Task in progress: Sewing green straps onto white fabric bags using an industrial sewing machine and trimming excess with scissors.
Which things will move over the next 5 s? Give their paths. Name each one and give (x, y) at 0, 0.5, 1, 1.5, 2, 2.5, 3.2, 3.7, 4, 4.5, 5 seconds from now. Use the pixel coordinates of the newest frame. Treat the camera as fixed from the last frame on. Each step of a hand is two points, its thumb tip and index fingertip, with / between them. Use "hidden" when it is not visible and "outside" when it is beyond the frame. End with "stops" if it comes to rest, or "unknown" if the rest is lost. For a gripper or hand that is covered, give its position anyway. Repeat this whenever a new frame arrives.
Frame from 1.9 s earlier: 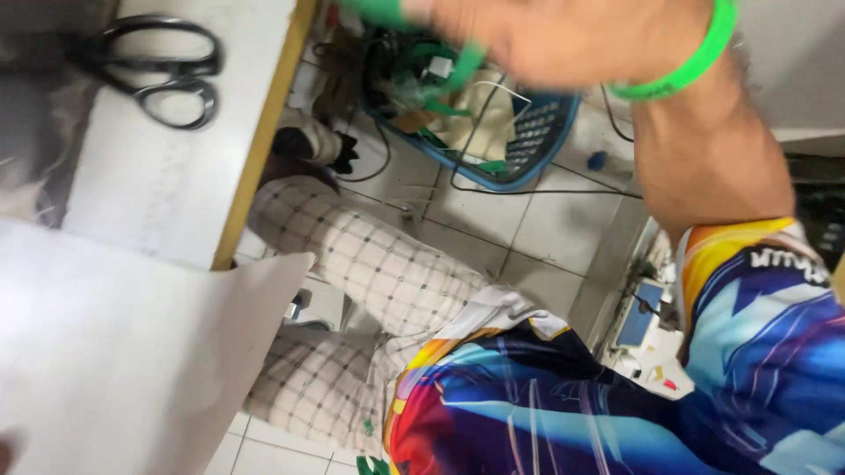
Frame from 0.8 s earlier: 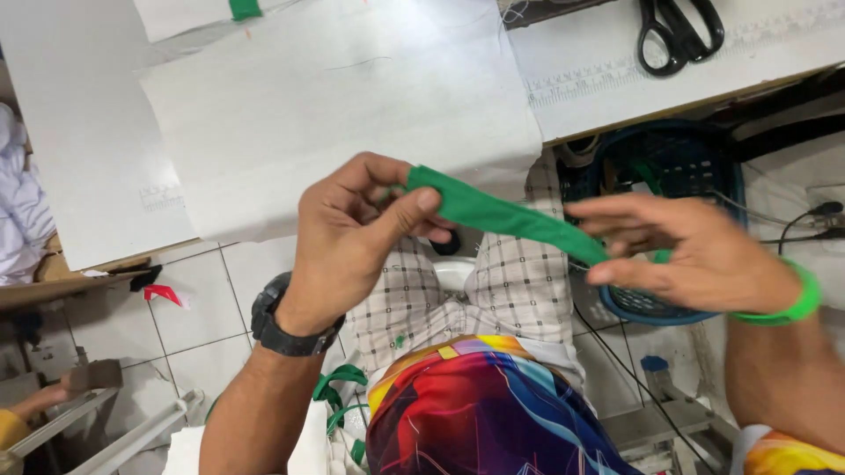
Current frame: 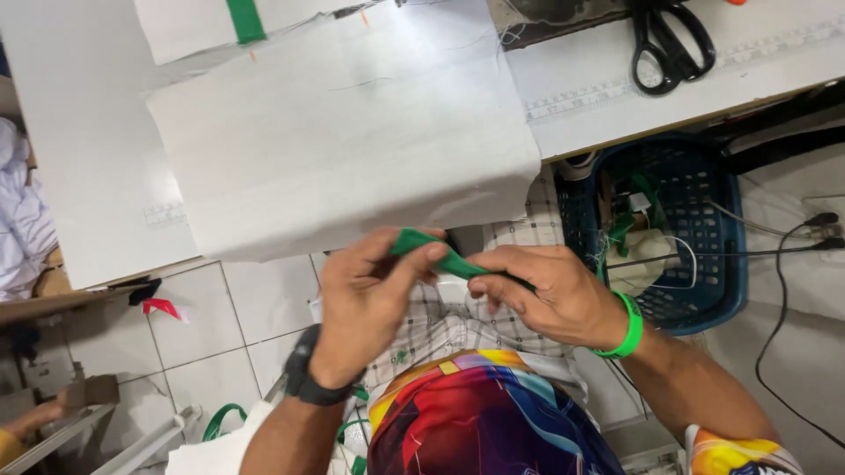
green fabric strap: (456, 263) (457, 281) (432, 311) (443, 317) (451, 317) (461, 317) (522, 332) (422, 225) (451, 185) (437, 195) (434, 191)
black tailor scissors: (663, 29) (663, 29) (674, 72) (512, 269) (500, 263) (498, 262) (649, 44) stops
left hand: (433, 246)/(431, 236) (379, 216)/(388, 206) (395, 222)/(408, 230) (427, 207)/(432, 218) (452, 211)/(452, 226) (453, 210)/(452, 226) (470, 329)/(475, 297) (341, 19)/(337, 14) outside (391, 33)/(389, 28) (393, 39)/(377, 38)
right hand: (480, 280)/(464, 273) (568, 206)/(559, 202) (657, 129)/(690, 61) (549, 373)/(532, 282) (530, 358)/(516, 268) (519, 341)/(523, 281) (642, 103)/(641, 76) (475, 331)/(438, 314) (483, 282)/(473, 273) (473, 289)/(468, 286) (464, 281)/(459, 286)

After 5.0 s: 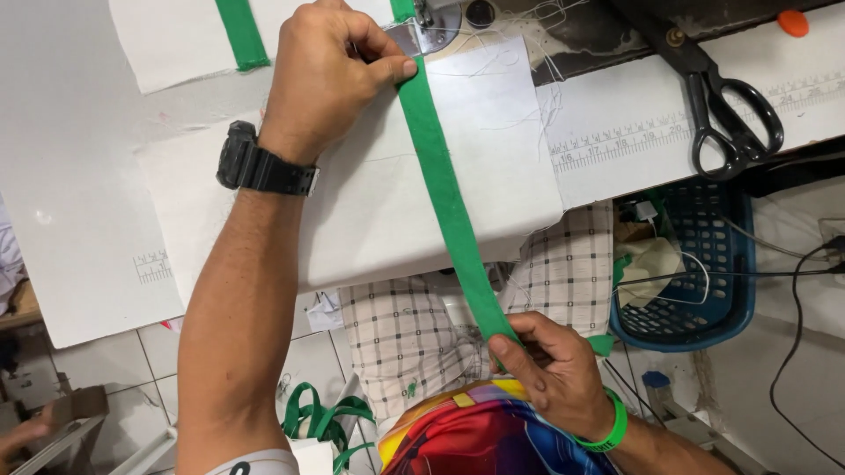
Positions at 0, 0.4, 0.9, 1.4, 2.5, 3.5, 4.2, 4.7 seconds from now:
green fabric strap: (462, 244) (462, 245) (455, 244) (459, 240) (465, 252) (472, 220) (472, 208) (470, 200)
white fabric bag panel: (363, 178) (363, 178) (363, 178) (363, 178) (348, 203) (376, 167) (369, 166) (363, 162)
left hand: (416, 70)/(398, 71) (416, 67)/(400, 66) (417, 69)/(401, 67) (403, 71)/(411, 52) (389, 81)/(405, 74) (463, 140)/(425, 77) (462, 118)/(419, 53) (459, 111)/(422, 44)
right hand: (497, 346)/(489, 346) (494, 346)/(485, 354) (488, 346)/(473, 355) (493, 343)/(483, 357) (508, 349)/(494, 356) (501, 98)/(471, 69) (477, 43)/(501, 33) (459, 141)/(450, 80)

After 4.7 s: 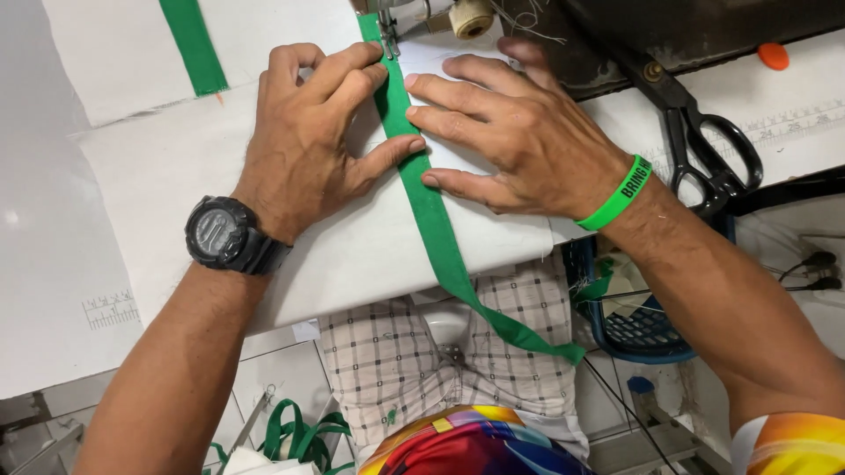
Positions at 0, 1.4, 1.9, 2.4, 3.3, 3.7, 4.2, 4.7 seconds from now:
green fabric strap: (438, 237) (446, 263) (459, 310) (457, 316) (461, 384) (464, 383) stops
white fabric bag panel: (323, 198) (318, 203) (322, 220) (326, 234) (342, 330) (341, 335) (345, 349) (348, 345)
left hand: (425, 145)/(383, 74) (380, 147)/(375, 105) unknown
right hand: (426, 175)/(414, 112) (496, 365)/(496, 341) (488, 421)/(494, 431) (479, 419)/(503, 424) (466, 450)/(460, 442) (469, 443)/(468, 446) (473, 436)/(467, 433) (479, 449)/(474, 449)

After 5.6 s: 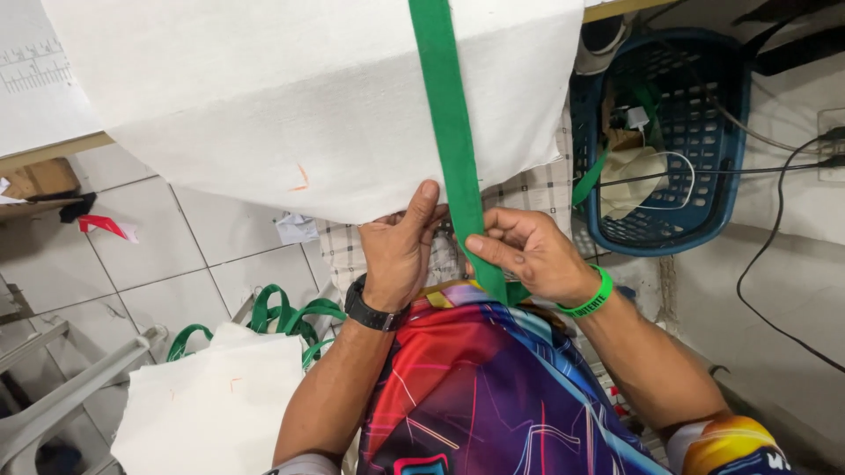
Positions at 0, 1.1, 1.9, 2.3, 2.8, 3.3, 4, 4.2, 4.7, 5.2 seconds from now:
green fabric strap: (459, 172) (451, 130) (445, 99) (446, 74) (457, 67) (454, 34) outside outside outside (459, 3)
white fabric bag panel: (323, 92) outside outside outside outside outside outside outside outside outside
left hand: (436, 170)/(433, 189) (453, 202)/(432, 173) outside outside outside outside outside outside outside outside
right hand: (469, 244)/(464, 247) (466, 199)/(479, 216) (463, 194)/(474, 213) (461, 202)/(470, 192) (462, 120)/(455, 123) (483, 64)/(489, 45) (431, 17)/outside outside outside (492, 123)/(510, 90)

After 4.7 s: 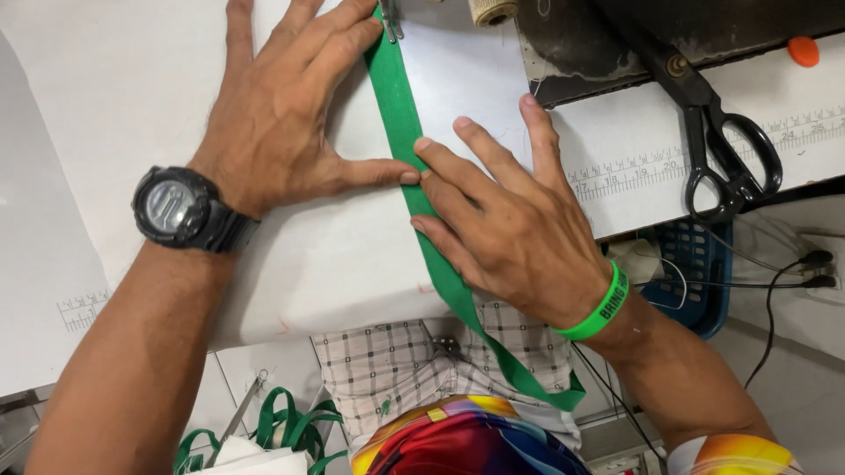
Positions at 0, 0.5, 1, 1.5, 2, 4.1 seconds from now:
green fabric strap: (429, 237) (456, 294) (462, 332) (461, 331) (456, 309) (460, 335)
white fabric bag panel: (291, 165) (312, 217) (318, 247) (322, 247) (313, 186) (319, 215)
left hand: (416, 181)/(377, 20) (399, 193)/(379, 141) (432, 251)/(415, 200) (444, 265)/(417, 203) (437, 265)/(423, 200) (442, 266)/(422, 208)
right hand: (414, 216)/(419, 174) (488, 389)/(503, 345) (482, 383)/(489, 375) (474, 372)/(486, 377) (472, 367)/(477, 371) (675, 253)/(676, 235)

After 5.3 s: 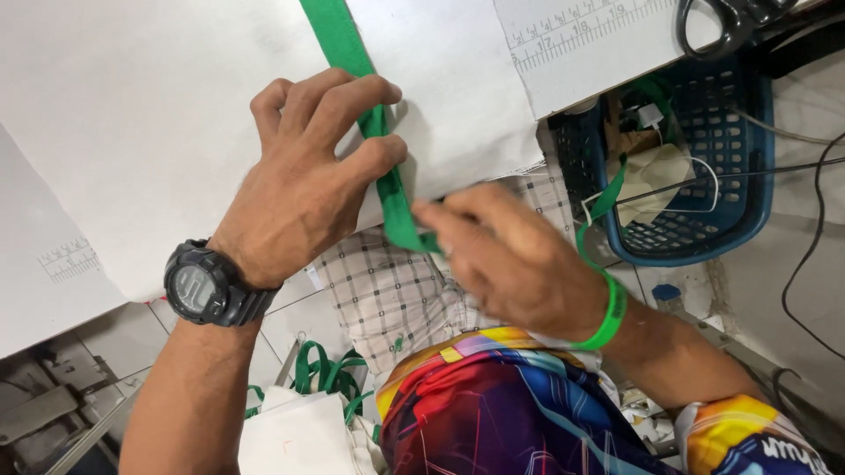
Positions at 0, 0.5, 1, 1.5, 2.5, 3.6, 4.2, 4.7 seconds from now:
green fabric strap: (399, 218) (397, 220) (387, 221) (387, 224) (391, 222) (421, 212) (418, 230) (429, 228)
orange tailor's chalk: hidden hidden (384, 162) (380, 162) hidden hidden (516, 296) (521, 281)
left hand: (338, 153)/(389, 158) (347, 143)/(380, 151) (321, 173)/(375, 163) (328, 168)/(376, 162) (340, 161)/(376, 157) (378, 154)/(393, 131) (368, 136)/(367, 118) (350, 126)/(358, 112)
right hand: (446, 241)/(419, 211) (454, 162)/(411, 146) (425, 153)/(394, 151) (411, 158)/(393, 156) (431, 148)/(408, 156) (474, 266)/(482, 232) (456, 312)/(484, 322) (474, 288)/(495, 300)

